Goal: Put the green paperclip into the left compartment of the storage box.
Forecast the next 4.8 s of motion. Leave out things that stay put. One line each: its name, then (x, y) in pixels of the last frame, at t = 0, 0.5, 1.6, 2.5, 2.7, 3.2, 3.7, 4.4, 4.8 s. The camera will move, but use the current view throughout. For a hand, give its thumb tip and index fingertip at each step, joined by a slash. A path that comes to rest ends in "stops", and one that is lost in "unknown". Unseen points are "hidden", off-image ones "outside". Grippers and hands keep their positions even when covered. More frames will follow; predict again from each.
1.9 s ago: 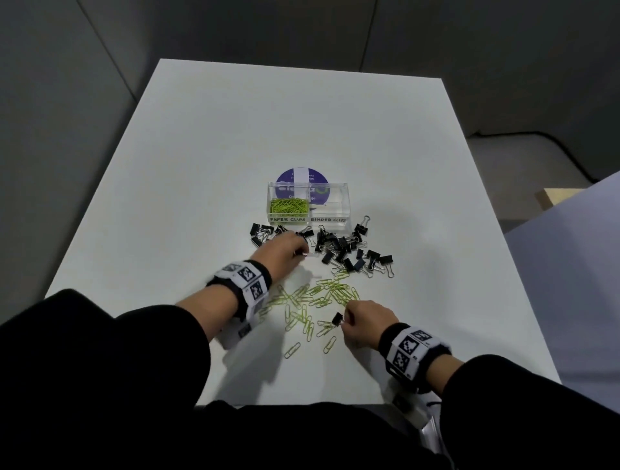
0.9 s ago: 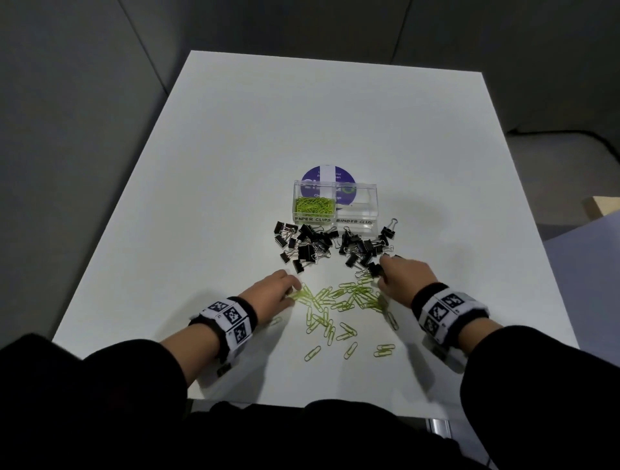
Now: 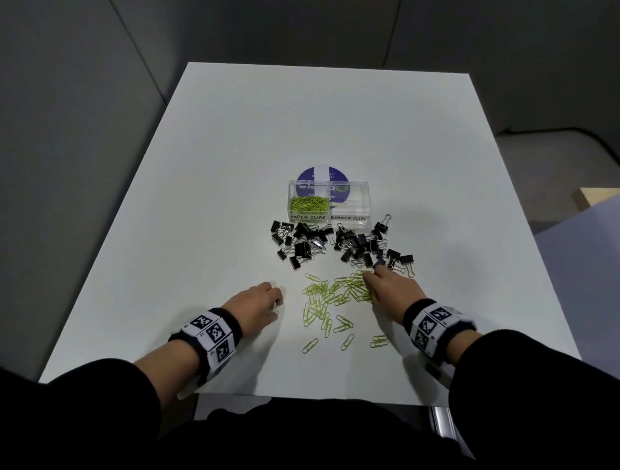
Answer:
bunch of green paperclips: (318, 298) (318, 303) (321, 301) (325, 301) (321, 302) (324, 297) (317, 289) (291, 214) (305, 184)
bunch of green paperclips: (351, 288) (351, 288) (348, 308) (339, 303) (340, 304) (339, 296) (342, 290) (321, 193) (313, 203)
left hand: (277, 309)/(281, 298) (311, 320)/(300, 309) (316, 319)/(321, 281) (328, 315)/(328, 279) (327, 321)/(325, 280) (312, 292)/(318, 286) (308, 283)/(322, 278) (287, 213)/(295, 210) (303, 180)/(310, 178)
right hand: (372, 285)/(365, 275) (377, 318)/(379, 306) (346, 321)/(356, 289) (338, 319)/(337, 281) (340, 330)/(341, 282) (341, 298)/(340, 289) (341, 289)/(340, 285) (320, 192)/(317, 192) (320, 200)/(318, 200)

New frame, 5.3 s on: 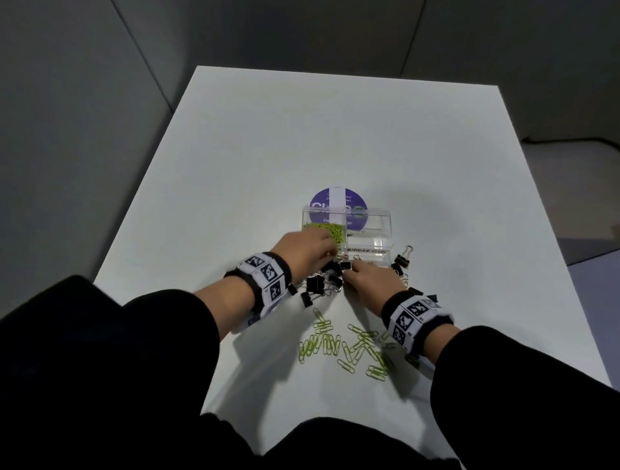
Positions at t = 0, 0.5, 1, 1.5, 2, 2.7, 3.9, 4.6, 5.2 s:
bunch of green paperclips: (320, 344) (320, 344) (320, 344) (320, 344) (320, 344) (320, 344) (330, 348) (350, 355) (329, 350)
pile of black binder clips: (339, 276) (339, 276) (336, 286) (335, 285) (350, 288) stops
left hand: (335, 252)/(337, 248) (315, 346)/(321, 315) (326, 302)/(332, 266) (304, 282)/(305, 262) (315, 276)/(319, 266) (322, 323)/(315, 321) (304, 356)/(310, 331) (346, 362)/(363, 328) (307, 362)/(319, 327)
right hand: (347, 283)/(347, 275) (360, 321)/(361, 319) (343, 278)/(332, 252) (354, 269)/(344, 259) (344, 262)/(347, 260) (373, 311)/(377, 316) (378, 339)/(370, 324) (389, 328)/(392, 321) (399, 337)/(391, 326)

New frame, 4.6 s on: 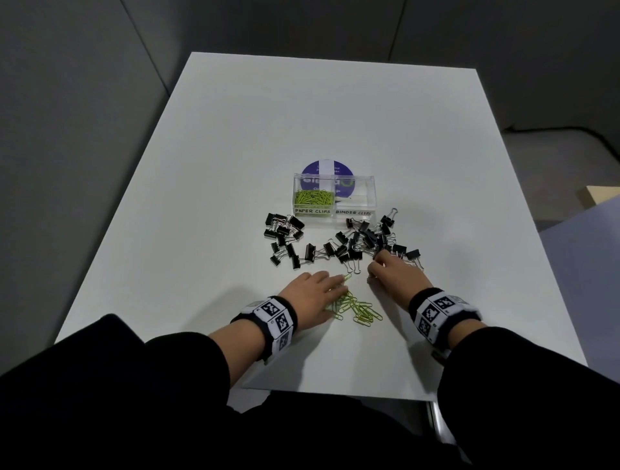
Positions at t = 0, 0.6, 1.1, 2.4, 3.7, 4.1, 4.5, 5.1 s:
bunch of green paperclips: (339, 303) (320, 299) (328, 300) (326, 287) (312, 174) (314, 196) stops
bunch of green paperclips: (362, 310) (362, 310) (359, 308) (339, 289) (327, 192) (323, 195) (318, 198) (318, 198)
small bunch of green paperclips: hidden hidden hidden hidden (355, 306) (355, 306) (354, 308) (340, 296)
left hand: (335, 308)/(350, 279) (300, 309)/(311, 280) (326, 315)/(330, 275) (316, 282)/(326, 276) (308, 177)/(315, 176) (317, 197)/(333, 190) (302, 309)/(318, 280) (324, 306)/(325, 279)
right hand: (374, 279)/(376, 274) (384, 288)/(376, 279) (357, 328)/(362, 289) (346, 282)/(343, 278) (331, 189)/(327, 187) (357, 248)/(354, 246) (354, 322)/(365, 302) (339, 311)/(335, 280)

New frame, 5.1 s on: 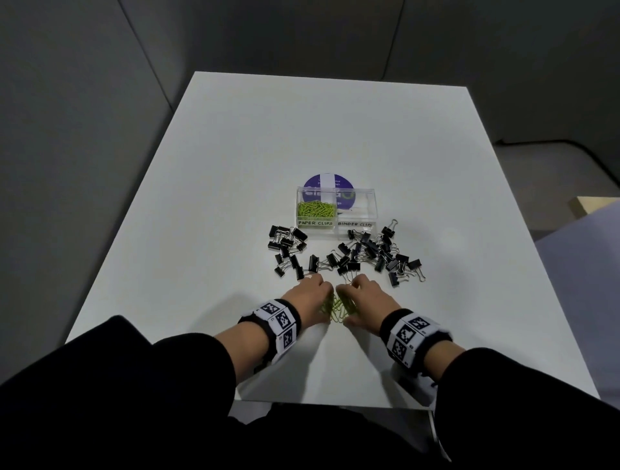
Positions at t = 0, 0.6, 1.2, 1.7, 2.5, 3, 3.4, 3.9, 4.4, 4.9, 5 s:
small bunch of green paperclips: (329, 306) (327, 299) (319, 283) (323, 285) (320, 292) (323, 297) (321, 297) (316, 257) (308, 189) (317, 208) (317, 208)
small bunch of green paperclips: (345, 306) (343, 299) (359, 281) (372, 276) (375, 289) (354, 292) (351, 292) (358, 244) (322, 191) (321, 208) (321, 208)
left hand: (329, 316)/(329, 289) (324, 298)/(324, 292) (311, 278)/(318, 278) (325, 280)/(321, 279) (319, 280)/(318, 289) (325, 308)/(325, 290) (322, 300)/(319, 296) (316, 250)/(320, 253) (305, 187)/(307, 189) (337, 280)/(349, 271) (333, 308)/(352, 291)
right hand: (344, 321)/(339, 290) (349, 294)/(342, 287) (362, 270)/(355, 277) (373, 284)/(369, 277) (373, 291)/(369, 289) (349, 294)/(359, 294) (352, 293)/(353, 296) (356, 246)/(355, 245) (326, 194)/(318, 181) (358, 294)/(369, 292) (356, 311)/(368, 305)

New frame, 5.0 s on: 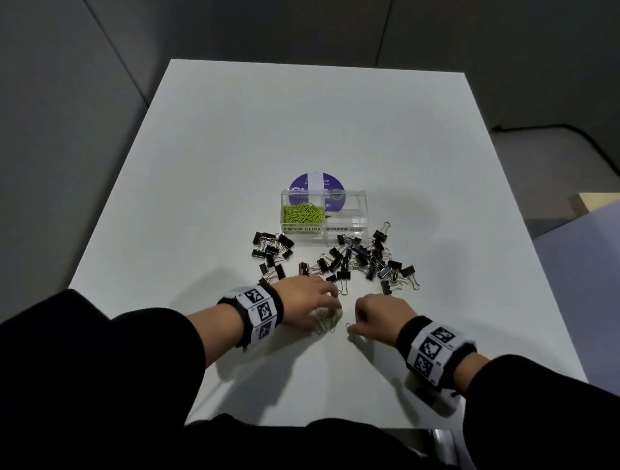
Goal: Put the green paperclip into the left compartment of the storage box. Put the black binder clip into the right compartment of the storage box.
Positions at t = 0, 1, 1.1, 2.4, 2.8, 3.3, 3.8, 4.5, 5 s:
small bunch of green paperclips: (326, 320) (311, 295) (304, 280) (300, 214) (300, 214) (300, 214) hidden hidden hidden
green paperclip: (350, 329) (328, 314) (327, 313) (302, 209) hidden hidden hidden hidden hidden
pile of black binder clips: (335, 260) (335, 260) (335, 260) (335, 260) (328, 257) (330, 273) (337, 279) stops
small bunch of black binder clips: hidden hidden hidden hidden hidden hidden (292, 278) (299, 269) (299, 250)
small bunch of black binder clips: hidden hidden hidden hidden hidden hidden (379, 282) (369, 272) (371, 232)
left hand: (322, 322)/(342, 302) (312, 298)/(317, 291) (305, 281)/(310, 275) (271, 250)/(276, 225) (278, 267)/(271, 227) (300, 284)/(294, 245) (298, 307)/(297, 260) (300, 280)/(303, 261) (301, 258)/(302, 251)
right hand: (346, 324)/(359, 317) (337, 311)/(335, 305) (332, 308)/(331, 303) (304, 206)/(300, 210) (392, 219)/(386, 203) (369, 252)/(370, 234) (369, 309)/(383, 267) (369, 276)/(367, 271) (368, 232)/(363, 232)

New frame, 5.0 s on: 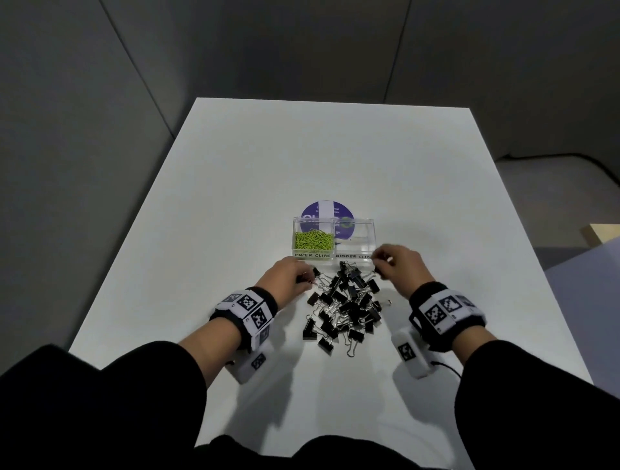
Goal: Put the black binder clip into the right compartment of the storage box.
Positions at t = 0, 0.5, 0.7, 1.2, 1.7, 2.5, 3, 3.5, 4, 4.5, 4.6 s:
small bunch of black binder clips: (309, 276) (351, 222) (357, 239) stops
small bunch of black binder clips: (380, 260) (345, 246) (345, 246) (345, 246) (345, 246) (345, 246) (345, 246) hidden hidden hidden hidden
small bunch of black binder clips: hidden hidden hidden (325, 294) (328, 298) (324, 295) (321, 289) (342, 219) (351, 233) stops
small bunch of black binder clips: hidden hidden hidden (366, 303) (365, 303) (365, 294) (368, 289) (354, 240) (361, 241) stops
left hand: (311, 283)/(312, 277) (355, 225)/(355, 220) (362, 232)/(364, 221) (330, 312)/(335, 272) (325, 331)/(335, 279) (320, 306)/(319, 287) (322, 293)/(320, 290) (345, 218)/(345, 218) (363, 244)/(362, 244) (334, 321)/(346, 279) (329, 322)/(344, 281)
right hand: (376, 260)/(372, 260) (390, 233)/(384, 232) (391, 270)/(383, 270) (365, 326)/(357, 275) (365, 332)/(352, 271) (362, 300)/(356, 284) (368, 292)/(361, 286) (361, 230)/(353, 216) (365, 304)/(362, 266) (360, 318)/(351, 277) (357, 324)/(345, 280)

